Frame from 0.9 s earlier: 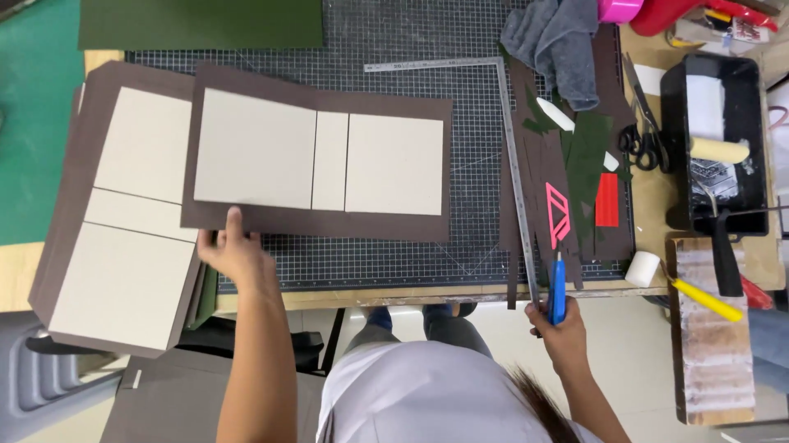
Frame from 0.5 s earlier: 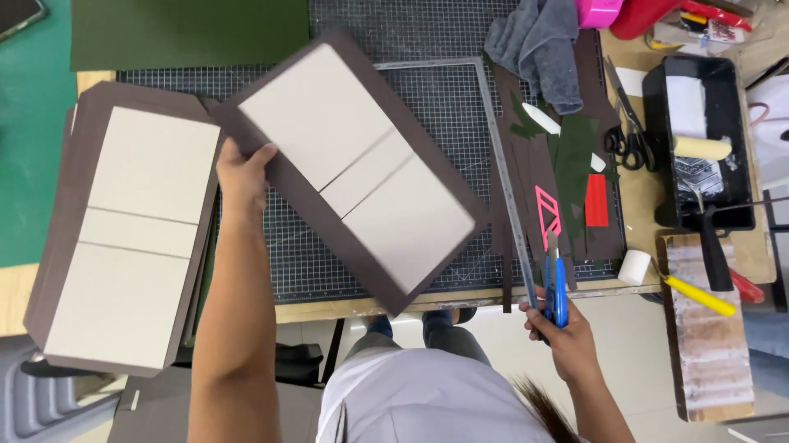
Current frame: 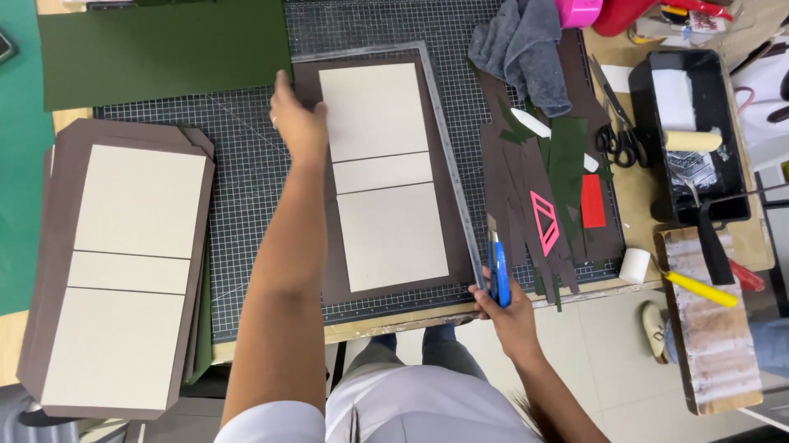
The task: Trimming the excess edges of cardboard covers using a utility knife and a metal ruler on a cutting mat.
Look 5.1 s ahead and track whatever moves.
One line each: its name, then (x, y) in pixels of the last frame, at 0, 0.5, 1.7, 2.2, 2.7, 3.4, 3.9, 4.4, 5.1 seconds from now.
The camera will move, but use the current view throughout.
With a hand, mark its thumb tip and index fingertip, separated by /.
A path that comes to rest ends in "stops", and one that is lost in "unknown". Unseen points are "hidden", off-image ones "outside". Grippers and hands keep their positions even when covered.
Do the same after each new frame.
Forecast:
L-shaped metal ruler: (448, 148) (433, 153) stops
blue utility knife: (499, 266) (472, 277) (473, 246) (473, 245) (471, 242) (442, 99) (434, 82) (426, 78) (446, 193)
left hand: (322, 110)/(288, 77) (445, 166)/(438, 131) (442, 165)/(431, 128) (435, 174)/(430, 128) stops
right hand: (478, 293)/(485, 271) (457, 298)/(470, 289) (456, 273)/(475, 258) (456, 273)/(476, 257) (453, 271)/(474, 256) (437, 123)/(449, 91) (428, 107)/(437, 74) (426, 106)/(430, 76) (447, 223)/(451, 192)

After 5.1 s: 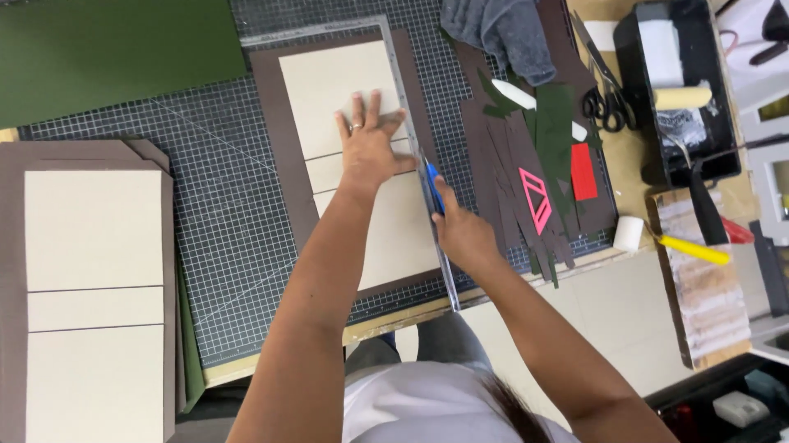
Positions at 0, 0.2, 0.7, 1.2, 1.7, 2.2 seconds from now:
L-shaped metal ruler: (413, 135) (413, 135) (413, 135) (413, 135) (413, 145) (433, 131)
blue utility knife: (434, 185) (449, 245) (493, 328) (498, 209) (453, 265) (496, 250)
long brown paper strip: hidden hidden (429, 154) (467, 147) (470, 155) (470, 155)
left hand: (414, 165)/(404, 113) (414, 163)/(404, 112) (414, 164)/(403, 112) (355, 189)/(335, 155) (323, 301)/(293, 279) (337, 310)/(310, 289)
right hand: (437, 217)/(438, 183) (450, 276)/(454, 238) (493, 350)/(499, 308) (491, 237)/(504, 200) (444, 286)/(466, 273) (491, 283)/(508, 274)

